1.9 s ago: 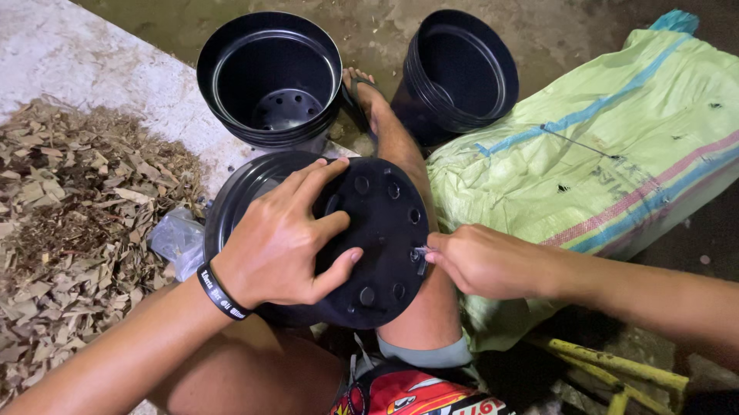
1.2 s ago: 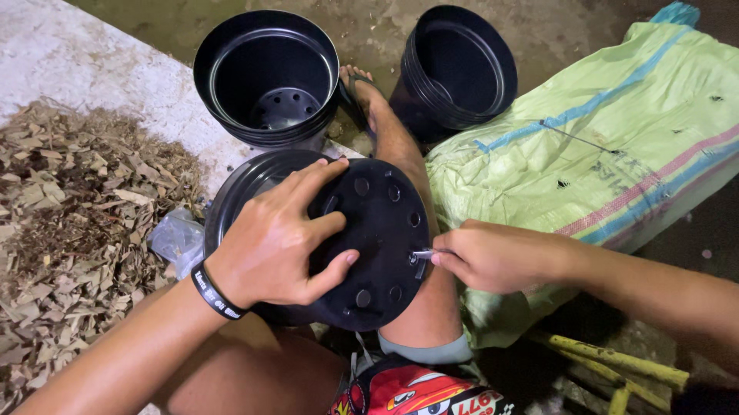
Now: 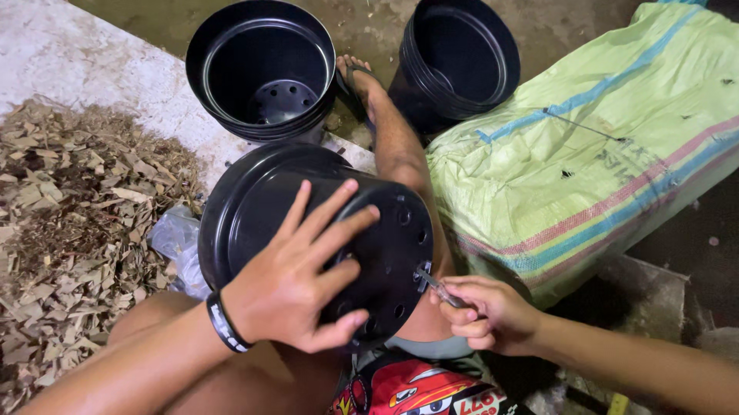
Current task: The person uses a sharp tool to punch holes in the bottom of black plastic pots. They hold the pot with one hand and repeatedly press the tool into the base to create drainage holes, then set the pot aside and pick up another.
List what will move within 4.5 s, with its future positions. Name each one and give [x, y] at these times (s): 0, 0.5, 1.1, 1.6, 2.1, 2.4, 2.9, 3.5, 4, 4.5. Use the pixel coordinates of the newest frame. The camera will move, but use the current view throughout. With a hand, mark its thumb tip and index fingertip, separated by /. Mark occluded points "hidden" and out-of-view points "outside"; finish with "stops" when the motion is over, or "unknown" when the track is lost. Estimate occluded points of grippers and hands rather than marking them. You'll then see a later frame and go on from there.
black plastic pot: [314, 236] [324, 238] [321, 237] [323, 233] [323, 235] [323, 238] [323, 241] [330, 241] [235, 119] outside
small metal knife: [442, 289] [444, 301] [430, 295] [444, 296] [426, 291] [432, 287] [433, 286] [476, 235] [396, 121] [241, 90]
left hand: [359, 314]/[339, 279] [364, 352]/[344, 320] [366, 345]/[348, 315] [364, 351]/[356, 319] [362, 339]/[350, 307] [367, 336]/[351, 303] [370, 335]/[356, 299] [302, 248]/[296, 230] [73, 182]/[112, 160] [111, 114]/[72, 93]
right hand: [452, 285]/[440, 302] [446, 292]/[443, 312] [432, 308]/[441, 320] [439, 288]/[449, 307] [433, 297]/[442, 317] [435, 294]/[445, 313] [444, 301]/[447, 293] [464, 252]/[477, 255] [381, 129]/[382, 129] [263, 89]/[246, 75]

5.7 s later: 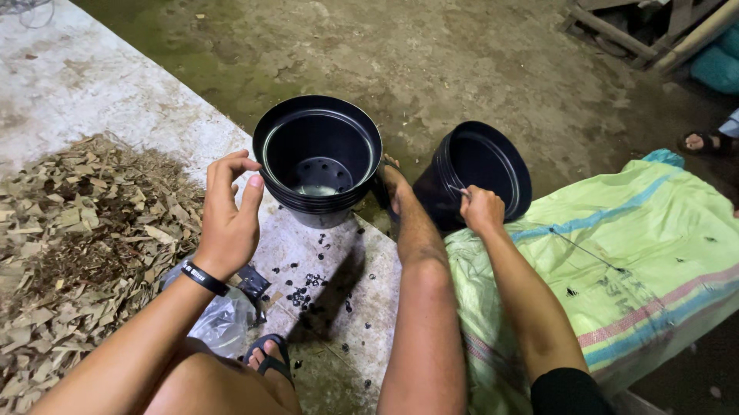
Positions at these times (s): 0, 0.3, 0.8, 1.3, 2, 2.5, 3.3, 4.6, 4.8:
black plastic pot: [485, 173] [485, 173] [485, 173] [471, 171] [472, 165] [464, 158] [464, 161] [396, 155] [336, 245]
small metal knife: [462, 191] [459, 195] [469, 200] [493, 223] [495, 216] [492, 210] [490, 213] [492, 210] [470, 234]
left hand: [258, 179]/[254, 166] [265, 182]/[258, 168] [340, 242]/[339, 219] [469, 218]/[471, 205] [471, 200]/[465, 199] [463, 201]/[460, 201] [470, 209]/[465, 205] [323, 88]/[317, 108] [232, 172]/[231, 199]
right hand: [464, 193]/[468, 197] [459, 192]/[465, 202] [456, 208]/[469, 200] [481, 222]/[481, 225] [478, 204]/[482, 210] [475, 201]/[479, 202] [476, 203]/[482, 202] [485, 204]/[476, 197] [453, 241]/[418, 206]

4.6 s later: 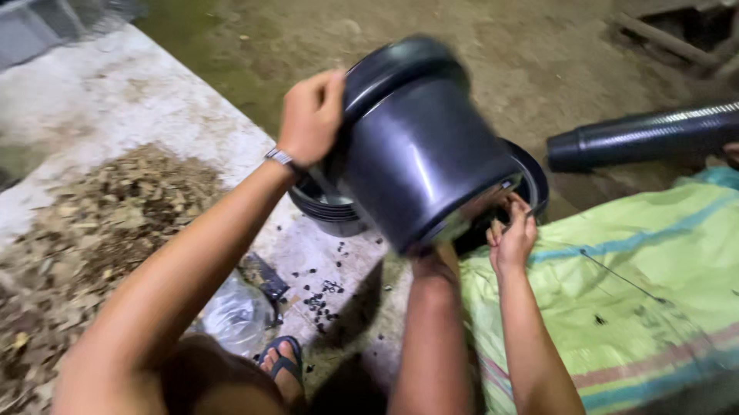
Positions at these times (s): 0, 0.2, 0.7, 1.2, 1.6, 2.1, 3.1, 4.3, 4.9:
black plastic pot: [418, 148] [349, 239] [316, 304] [312, 307] [309, 311] [308, 305] stops
small metal knife: [528, 211] [494, 238] [399, 250] [391, 267] [398, 298] [391, 287] [393, 271] [406, 306] [401, 303]
left hand: [341, 74]/[336, 96] [253, 160]/[252, 187] [248, 233]/[264, 264] [257, 243]/[255, 243] [261, 228]/[253, 251] [273, 223]/[254, 249] [275, 225]/[246, 249] [274, 218]/[249, 232] [278, 217]/[243, 238]
right hand: [519, 204]/[510, 196] [473, 244]/[439, 203] [375, 259]/[368, 241] [410, 282]/[408, 271] [417, 309]/[392, 282] [409, 303]/[394, 275] [399, 276]/[419, 275] [418, 313]/[419, 316] [412, 321]/[411, 294]

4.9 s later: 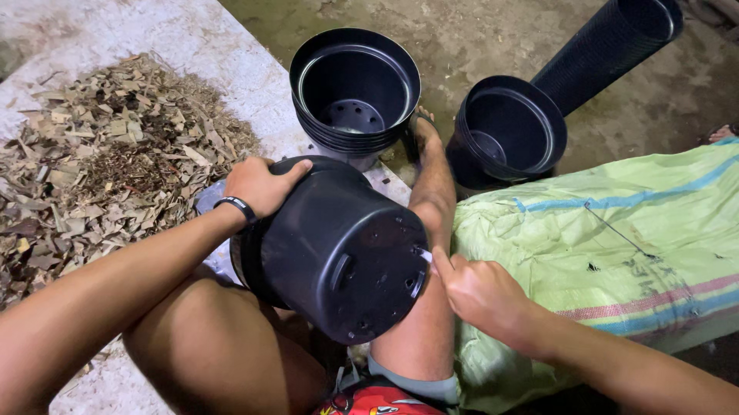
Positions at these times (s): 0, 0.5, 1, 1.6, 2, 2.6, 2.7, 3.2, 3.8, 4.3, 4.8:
black plastic pot: [333, 249] [335, 251] [336, 251] [337, 253] [330, 251] [335, 253] [336, 252] [328, 243] [335, 229] [336, 230] [340, 231]
small metal knife: [428, 257] [428, 256] [429, 247] [431, 246] [447, 255] [441, 264] [446, 266] [437, 196] [451, 207] [430, 221] [430, 220]
left hand: [308, 165]/[269, 186] [308, 167]/[270, 189] [311, 170]/[274, 190] [312, 171]/[267, 193] [303, 168]/[281, 171] [299, 170]/[285, 176] [294, 169]/[284, 178] [285, 166]/[268, 166] [292, 158]/[278, 170] [296, 159]/[273, 178] [305, 161]/[285, 162]
right hand: [439, 274]/[438, 249] [451, 271]/[450, 257] [433, 248]/[440, 273] [434, 246]/[436, 265] [450, 270]/[451, 256] [414, 294]/[414, 259] [414, 287]/[415, 252] [413, 223]/[412, 193] [447, 219]/[459, 208] [451, 245]/[443, 208] [440, 232]/[453, 233]

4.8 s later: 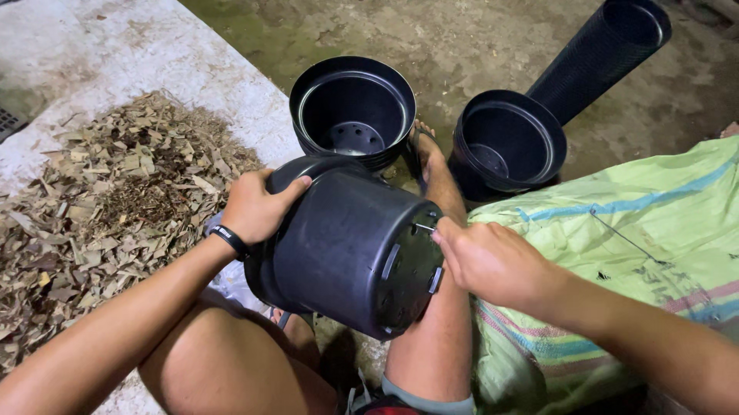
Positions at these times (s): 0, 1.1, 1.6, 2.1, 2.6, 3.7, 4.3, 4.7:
small metal knife: [428, 228] [431, 254] [427, 260] [444, 247] [421, 242] [436, 224] stops
left hand: [307, 179]/[288, 182] [313, 182]/[291, 181] [315, 179]/[294, 179] [306, 179]/[286, 185] [302, 176]/[287, 185] [297, 185]/[280, 204] [306, 179]/[285, 194] [307, 178]/[288, 186]
right hand: [438, 239]/[452, 239] [441, 257]/[436, 264] [434, 267]/[429, 266] [462, 263]/[468, 251] [409, 251]/[408, 233] [448, 238]/[454, 227] [471, 247]/[456, 221] [460, 239]/[461, 215]

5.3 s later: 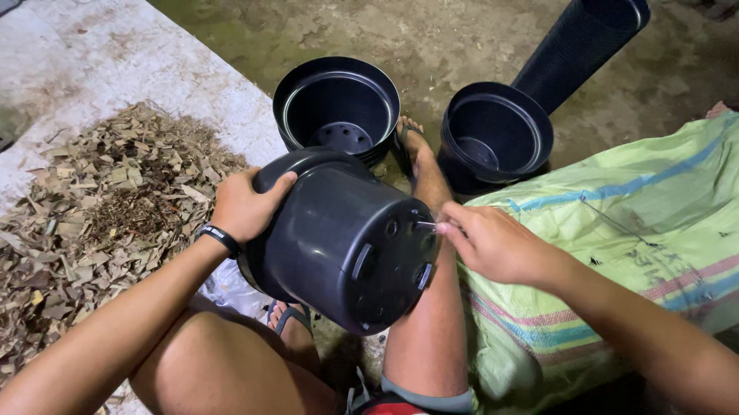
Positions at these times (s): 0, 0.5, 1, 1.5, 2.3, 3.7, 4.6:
small metal knife: [431, 225] [429, 238] [426, 235] [425, 235] [430, 232] [442, 238] [443, 244]
right hand: [444, 230]/[446, 226] [436, 233]/[435, 240] [459, 250]/[448, 221] [424, 240]/[436, 244] [433, 229]/[433, 253] [474, 261]/[456, 227] [466, 260]/[459, 238]

